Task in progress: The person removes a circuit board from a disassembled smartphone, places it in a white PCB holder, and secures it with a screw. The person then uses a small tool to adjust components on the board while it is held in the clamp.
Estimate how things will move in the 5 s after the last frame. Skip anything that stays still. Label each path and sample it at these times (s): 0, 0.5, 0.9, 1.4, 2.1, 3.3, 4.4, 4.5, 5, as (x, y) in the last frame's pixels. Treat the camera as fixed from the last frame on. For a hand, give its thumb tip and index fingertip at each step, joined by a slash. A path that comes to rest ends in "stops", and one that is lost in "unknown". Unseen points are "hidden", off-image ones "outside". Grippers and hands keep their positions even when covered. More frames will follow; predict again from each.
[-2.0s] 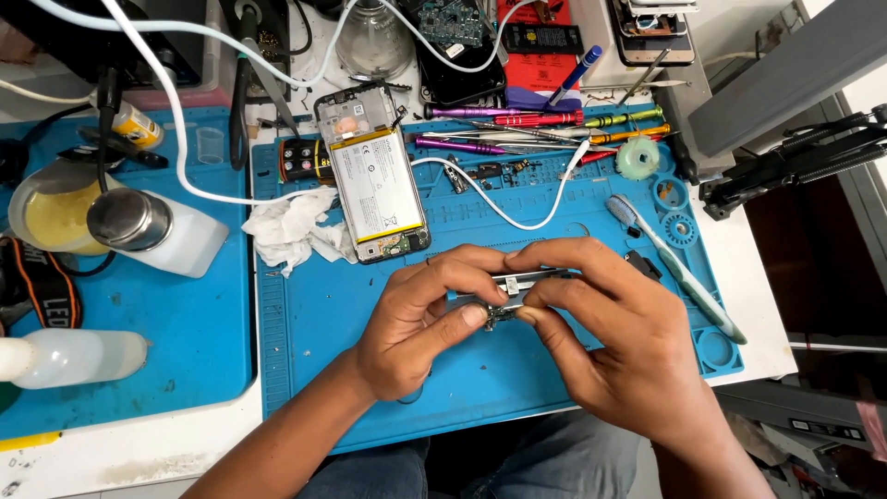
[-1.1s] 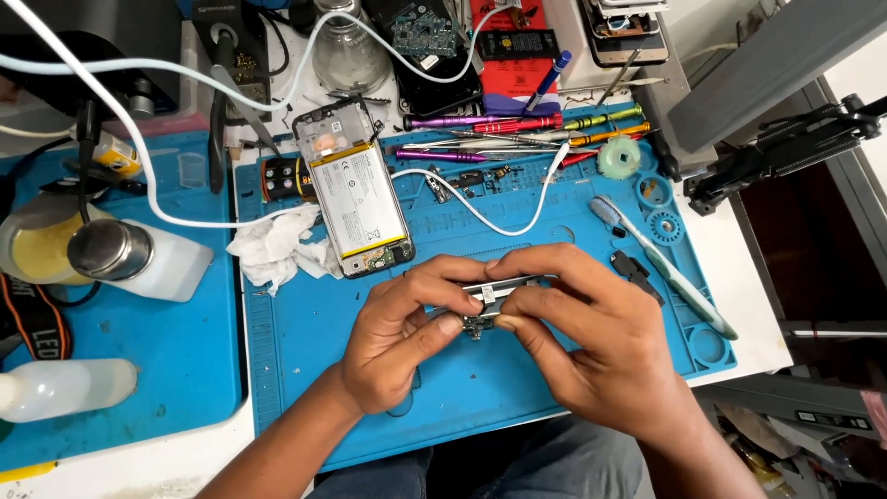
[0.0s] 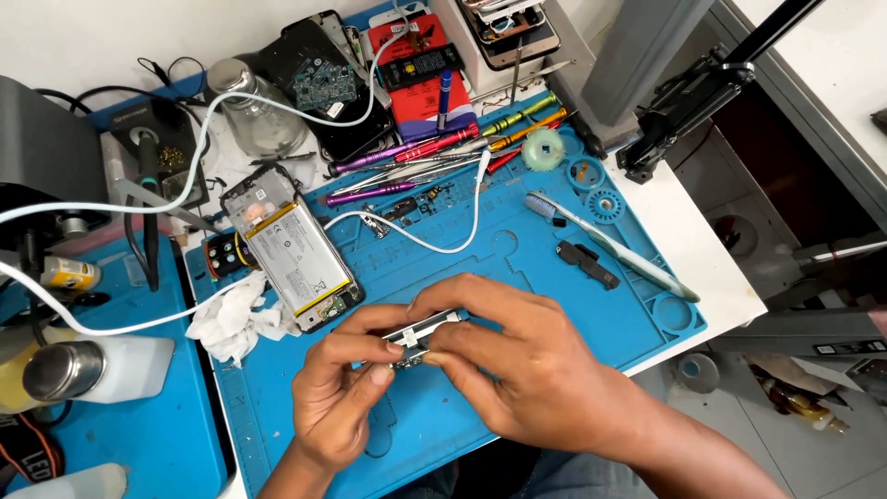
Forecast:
right hand: (433, 348)/(428, 350) (431, 357)/(426, 354) (429, 363)/(423, 360) (433, 360)/(432, 360) (434, 360)/(442, 369) (446, 371)/(440, 353) (445, 335)/(434, 330) (448, 336)/(434, 332) (455, 335)/(444, 322)

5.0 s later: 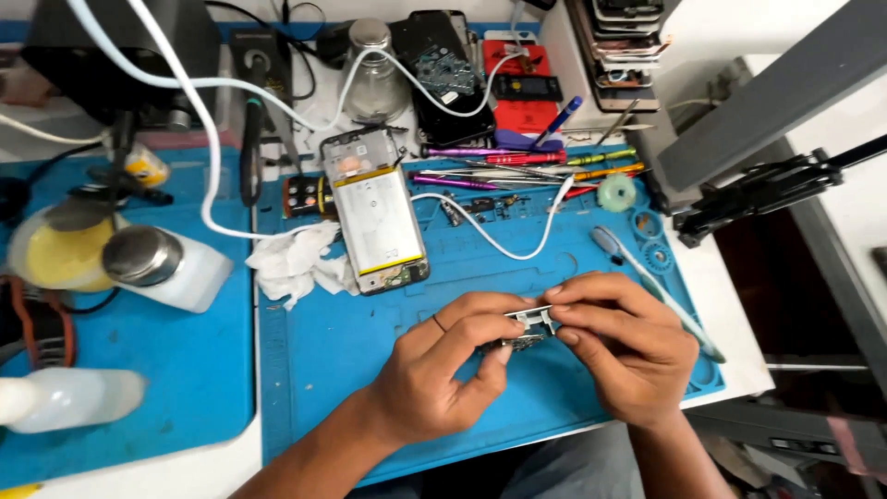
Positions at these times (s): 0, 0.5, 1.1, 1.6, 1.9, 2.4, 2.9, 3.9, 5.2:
green circuit board: (525, 340) (488, 334) (500, 320) (524, 320) (533, 334) (542, 344) (543, 345) (522, 369) (540, 387)
white PCB holder clamp: (529, 322) (508, 318) (500, 327) (527, 335) (534, 346) (546, 355) (545, 356) (540, 372) (556, 402)
left hand: (504, 350)/(520, 333) (502, 335)/(522, 330) (500, 302)/(493, 293) (489, 317)/(511, 288) (496, 318)/(515, 298) (506, 331)/(521, 320) (508, 333)/(519, 325) (505, 340)/(508, 331) (505, 336)/(502, 342)
right hand: (562, 327)/(555, 312) (554, 323)/(557, 304) (531, 312)/(532, 273) (550, 294)/(545, 283) (552, 318)/(547, 307) (548, 322)/(558, 334) (549, 325)/(557, 337) (520, 351)/(525, 359) (515, 361)/(531, 369)

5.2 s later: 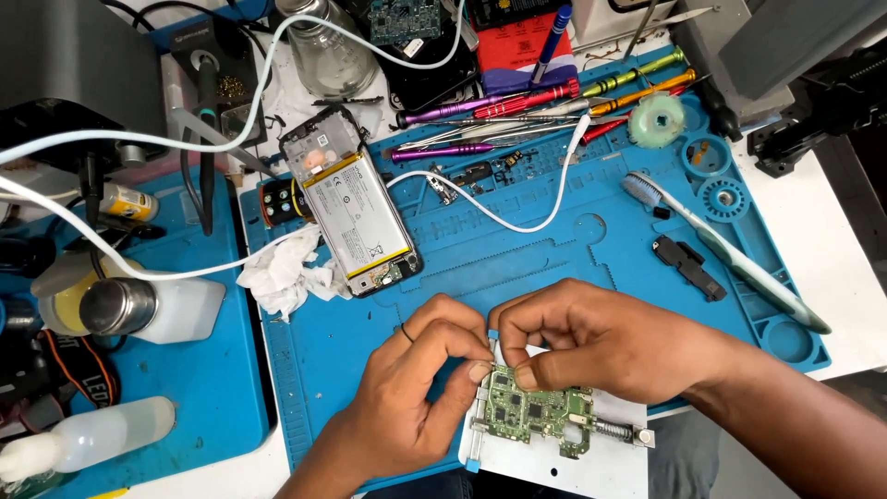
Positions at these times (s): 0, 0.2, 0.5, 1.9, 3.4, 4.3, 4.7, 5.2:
green circuit board: (534, 413) (534, 414) (531, 414) (517, 381) (469, 344) (482, 338) stops
white PCB holder clamp: (554, 432) (555, 433) (552, 433) (533, 391) (477, 364) stops
left hand: (476, 364)/(484, 362) (476, 364)/(487, 363) (476, 365)/(490, 360) (517, 422)/(503, 331) (512, 422)/(458, 271) (486, 403)/(458, 285) (483, 401)/(453, 281) (469, 398)/(438, 281)
right hand: (510, 375)/(530, 385) (514, 378)/(530, 391) (509, 377)/(527, 391) (507, 353)/(523, 360) (505, 336)/(499, 323) (528, 325)/(516, 305) (523, 343)/(515, 312) (502, 401)/(504, 301)

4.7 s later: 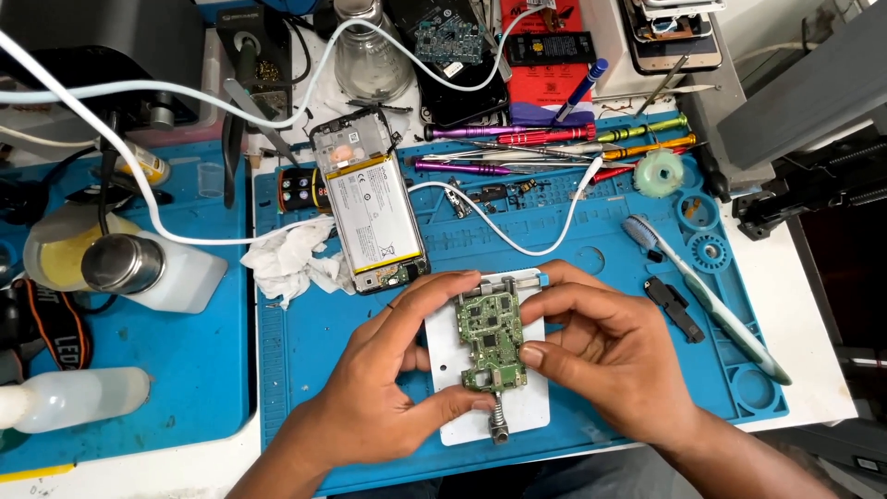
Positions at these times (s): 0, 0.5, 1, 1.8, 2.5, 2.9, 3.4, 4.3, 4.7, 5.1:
green circuit board: (491, 338) (489, 338) (490, 333) (480, 349) (485, 357) (495, 361) (500, 404) (506, 422) (503, 408) (501, 319)
white PCB holder clamp: (488, 360) (485, 358) (485, 351) (475, 369) (479, 368) (490, 370) (504, 420) (517, 431) (511, 420) (503, 338)
left hand: (492, 398)/(477, 282) (479, 395)/(462, 280) (481, 389)/(465, 276) (472, 417)/(458, 278) (488, 417)/(475, 300) (506, 419)/(484, 317) (478, 426)/(524, 337) (482, 443)/(506, 374) (480, 427)/(506, 343) (490, 399)/(470, 253)
right hand: (527, 352)/(523, 322) (504, 404)/(516, 310) (505, 397)/(522, 306) (530, 392)/(521, 321) (542, 356)/(523, 331) (519, 343)/(523, 355) (509, 383)/(521, 394) (512, 390)/(528, 402) (517, 380)/(520, 393) (526, 304)/(520, 313)

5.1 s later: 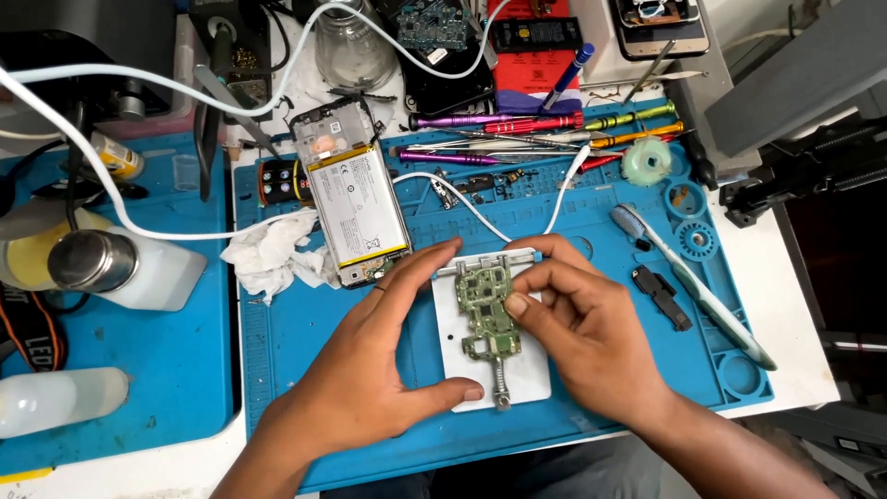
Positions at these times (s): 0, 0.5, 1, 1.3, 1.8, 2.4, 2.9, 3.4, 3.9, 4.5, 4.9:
green circuit board: (488, 312) (473, 311) (477, 309) (478, 311) (474, 321) (493, 320) (477, 325) (494, 315) (515, 316) (521, 319) (522, 319)
white PCB holder clamp: (491, 331) (473, 341) (480, 336) (480, 339) (480, 352) (477, 326) (452, 331) (476, 324) (499, 327) (510, 328) (510, 328)
left hand: (478, 393)/(456, 245) (482, 383)/(456, 261) (500, 350)/(460, 284) (477, 357)/(466, 294) (501, 351)/(455, 254) (476, 358)/(460, 289) (457, 345)/(454, 318) (495, 363)/(469, 284) (529, 344)/(510, 286) (539, 337)/(511, 288) (539, 338)/(511, 289)
right hand: (513, 297)/(508, 306) (503, 335)/(499, 310) (502, 436)/(500, 406) (520, 475)/(514, 438) (500, 327)/(448, 275) (494, 350)/(493, 296) (456, 352)/(448, 301) (512, 350)/(499, 271) (540, 295)/(531, 290) stops

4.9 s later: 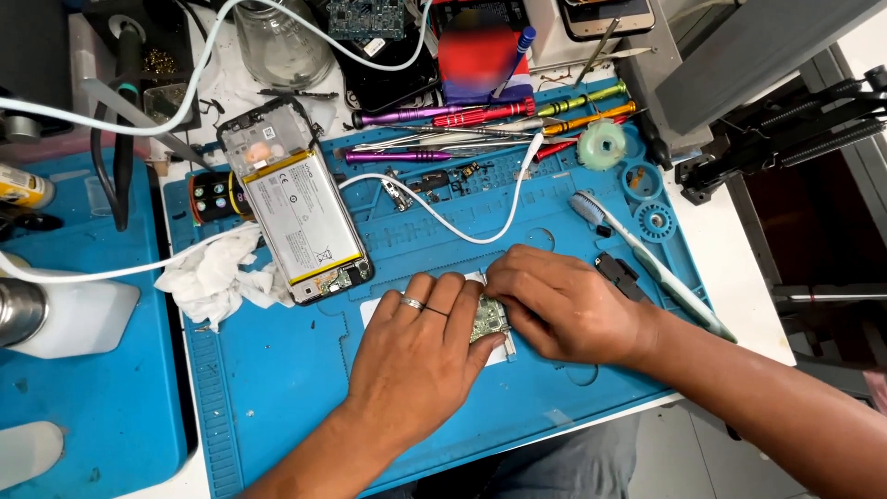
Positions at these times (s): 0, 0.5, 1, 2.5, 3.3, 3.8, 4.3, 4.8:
right hand: (503, 300)/(489, 293) (502, 303)/(490, 293) (502, 301)/(491, 294) (515, 333)/(510, 324) (518, 339)/(516, 331) (515, 336)/(520, 330) (517, 331)/(525, 336) (512, 346)/(518, 319)

